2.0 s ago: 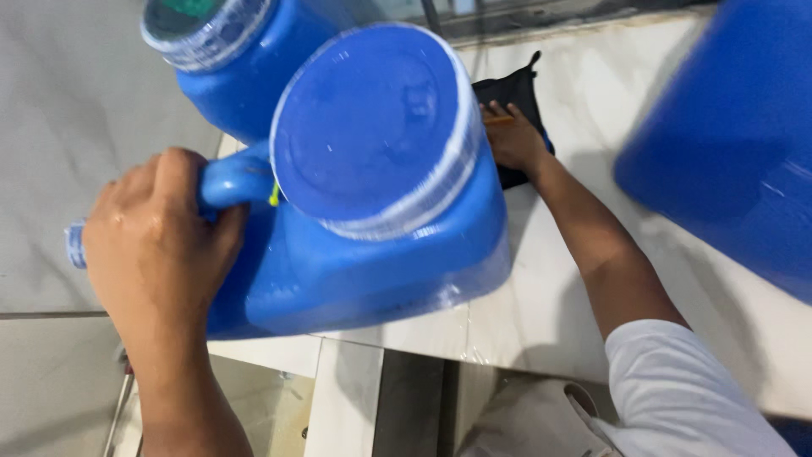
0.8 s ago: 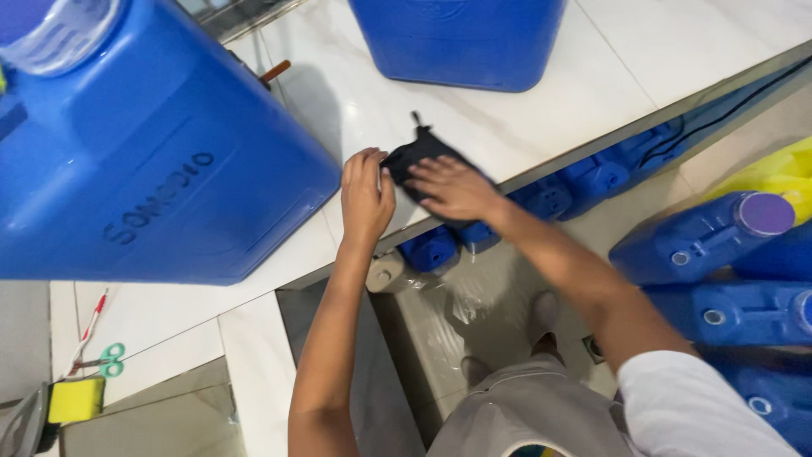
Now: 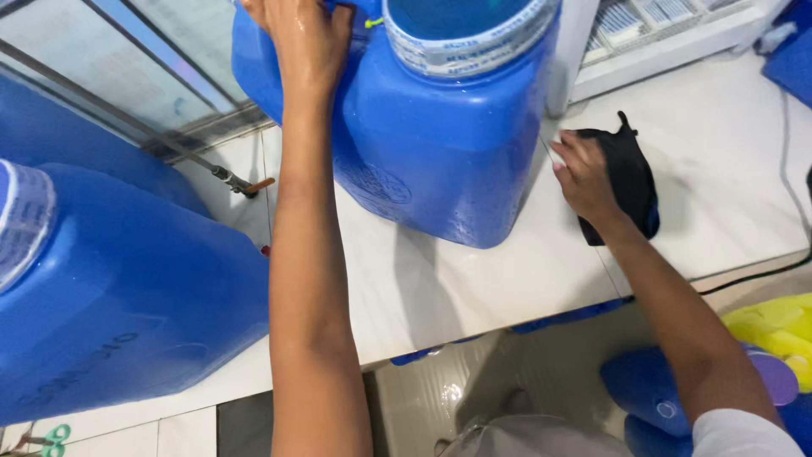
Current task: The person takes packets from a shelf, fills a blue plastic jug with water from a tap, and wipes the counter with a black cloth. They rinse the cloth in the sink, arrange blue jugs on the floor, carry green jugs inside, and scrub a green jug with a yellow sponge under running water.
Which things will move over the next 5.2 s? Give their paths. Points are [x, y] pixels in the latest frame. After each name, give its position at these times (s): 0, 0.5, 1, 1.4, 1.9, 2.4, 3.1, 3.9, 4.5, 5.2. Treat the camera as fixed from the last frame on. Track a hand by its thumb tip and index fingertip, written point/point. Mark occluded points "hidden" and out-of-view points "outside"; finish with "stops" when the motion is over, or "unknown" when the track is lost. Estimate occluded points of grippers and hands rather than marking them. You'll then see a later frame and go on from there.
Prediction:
blue plastic jug with teal lid: [415, 153] [390, 133] [323, 161] [297, 157] [297, 157] [297, 157] [297, 157] hidden hidden hidden
black and blue cloth: [624, 182] [624, 182] [624, 182] [608, 177] [482, 107] [441, 121] [451, 280] outside outside outside
right hand: [557, 161]/[552, 140] [502, 202]/[502, 180] [437, 251]/[445, 220] [574, 190]/[587, 159] [460, 128]/[456, 104] [420, 148]/[414, 121] [468, 291]/[449, 280] outside outside outside

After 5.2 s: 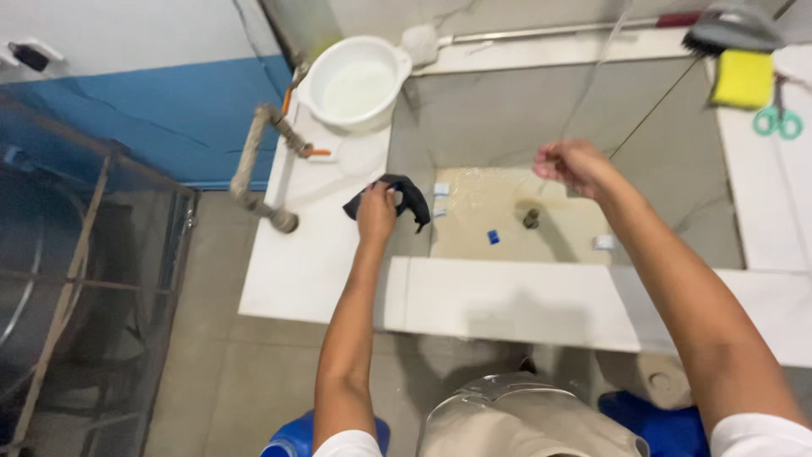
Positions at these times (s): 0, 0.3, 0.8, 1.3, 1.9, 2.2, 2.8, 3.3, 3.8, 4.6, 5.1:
black and blue cloth: [396, 198] [538, 142] [589, 82] [580, 113] [563, 111] [563, 109] [551, 97] [534, 130] [566, 189] outside outside
left hand: [397, 188]/[393, 183] [508, 124]/[505, 124] [558, 67]/[565, 77] [537, 123]/[545, 128] [531, 132]/[532, 139] [539, 113]/[537, 120] [488, 100]/[485, 108] [504, 123]/[526, 130] [563, 204]/[550, 211] [786, 313]/[777, 311] outside
right hand: [550, 143]/[538, 151] [580, 56]/[569, 68] [567, 66]/[547, 79] [562, 105]/[562, 110] [547, 95]/[550, 106] [565, 84]/[563, 94] [542, 125]/[536, 115] [506, 126]/[510, 117] [529, 150]/[527, 147] [784, 369]/outside outside

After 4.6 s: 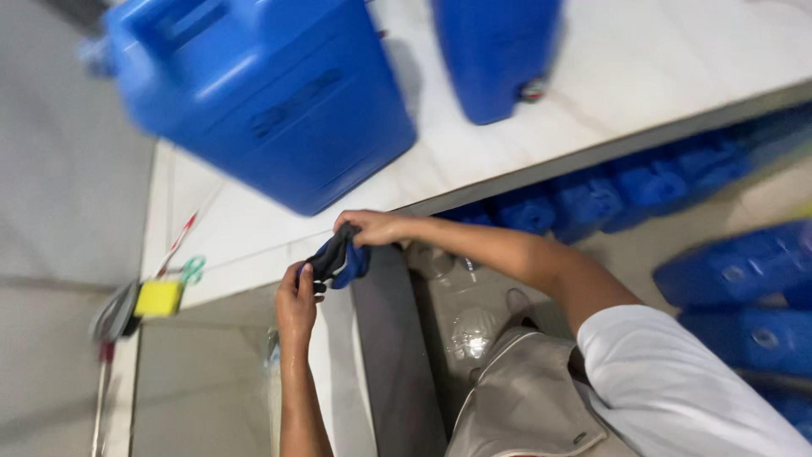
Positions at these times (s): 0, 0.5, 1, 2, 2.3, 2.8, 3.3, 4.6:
black and blue cloth: [337, 259] [694, 77] [736, 14] outside stops
left hand: [309, 267]/[313, 264] [597, 93]/[590, 89] [634, 13]/outside [531, 97]/[509, 83] [525, 101]/[505, 83] [535, 89]/[510, 74] [663, 17]/outside [690, 33]/[681, 21]
right hand: [357, 245]/[338, 235] [645, 121]/[641, 103] [740, 9]/outside outside outside outside outside outside

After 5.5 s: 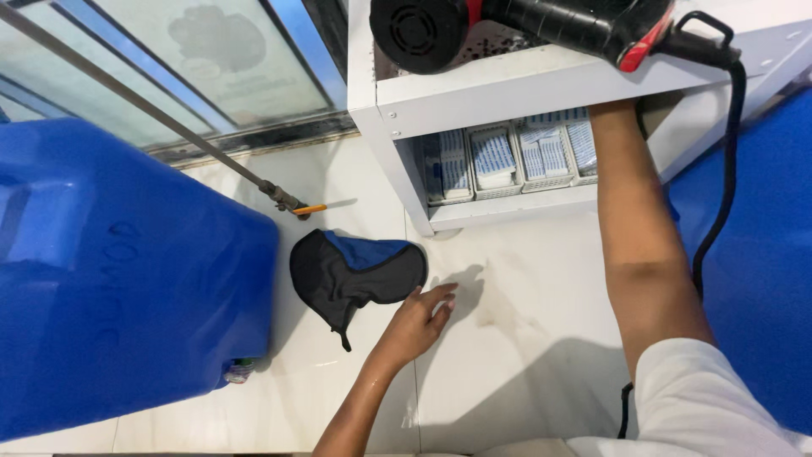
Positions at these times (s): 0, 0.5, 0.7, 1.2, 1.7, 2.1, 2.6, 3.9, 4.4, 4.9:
left hand: [451, 307]/[457, 288] [454, 301]/[462, 283] [463, 286]/[469, 268] [463, 289]/[470, 273] [452, 279]/[460, 259] [438, 282]/[445, 261] [452, 282]/[461, 262] [416, 278]/[420, 261] [394, 257]/[377, 235] [394, 263]/[376, 237]
right hand: [557, 59]/[569, 21] [600, 69]/[618, 25] [599, 73]/[616, 27] [573, 88]/[578, 41] [570, 86]/[567, 70] [531, 54]/[531, 36] [549, 120]/[548, 114] [504, 101]/[506, 87] [497, 49]/[506, 21] [505, 54]/[516, 22]

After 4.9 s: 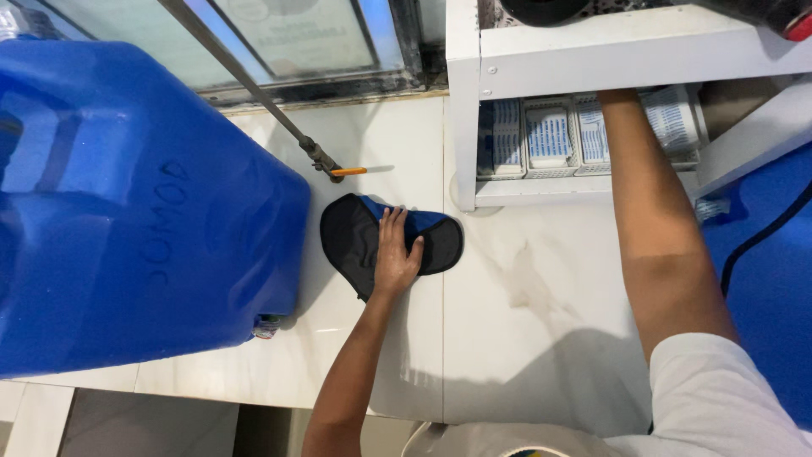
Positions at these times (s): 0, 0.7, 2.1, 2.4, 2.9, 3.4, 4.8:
left hand: [419, 238]/[403, 210] [425, 237]/[407, 210] [431, 235]/[411, 206] [431, 234]/[412, 206] [431, 236]/[413, 207] [431, 235]/[413, 206] [540, 173]/[548, 150]
right hand: [564, 27]/outside [556, 37]/outside [568, 123]/[579, 102] [573, 134]/[571, 121] [591, 142]/[582, 140] [568, 167]/[560, 163] [577, 137]/[588, 136]

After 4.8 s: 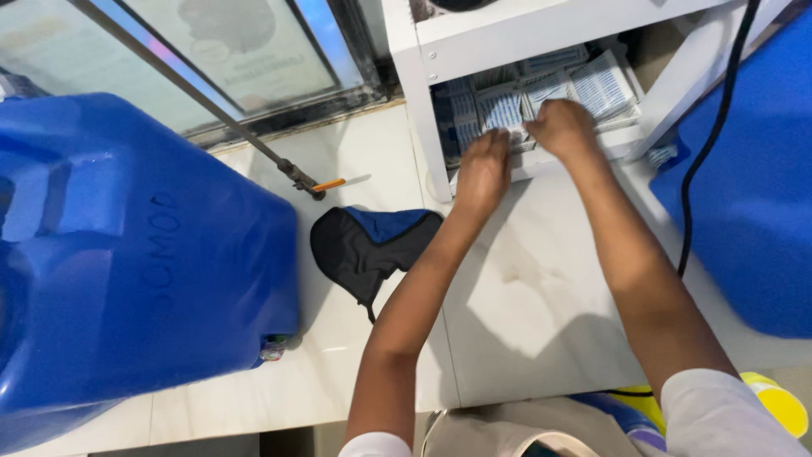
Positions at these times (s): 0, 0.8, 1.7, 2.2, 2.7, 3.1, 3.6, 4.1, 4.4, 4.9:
bundle of white and blue packets: hidden hidden hidden hidden hidden hidden [503, 88] [506, 162] [506, 210] [502, 213]
left hand: [504, 159]/[506, 136] [489, 145]/[496, 126] [463, 214]/[473, 187] [474, 204]/[482, 176] [474, 195]/[475, 169] [474, 186]/[472, 158] [522, 121]/[475, 71] [512, 158]/[506, 147] [519, 195]/[519, 187] [521, 207]/[513, 192]
right hand: [532, 121]/[542, 119] [508, 136]/[507, 131] [479, 139]/[475, 127] [443, 47]/[439, 23] [440, 43]/[440, 22] [467, 35]/[471, 15] [507, 54]/[506, 39] [545, 114]/[527, 108] [525, 162]/[519, 171] [532, 156]/[538, 139]

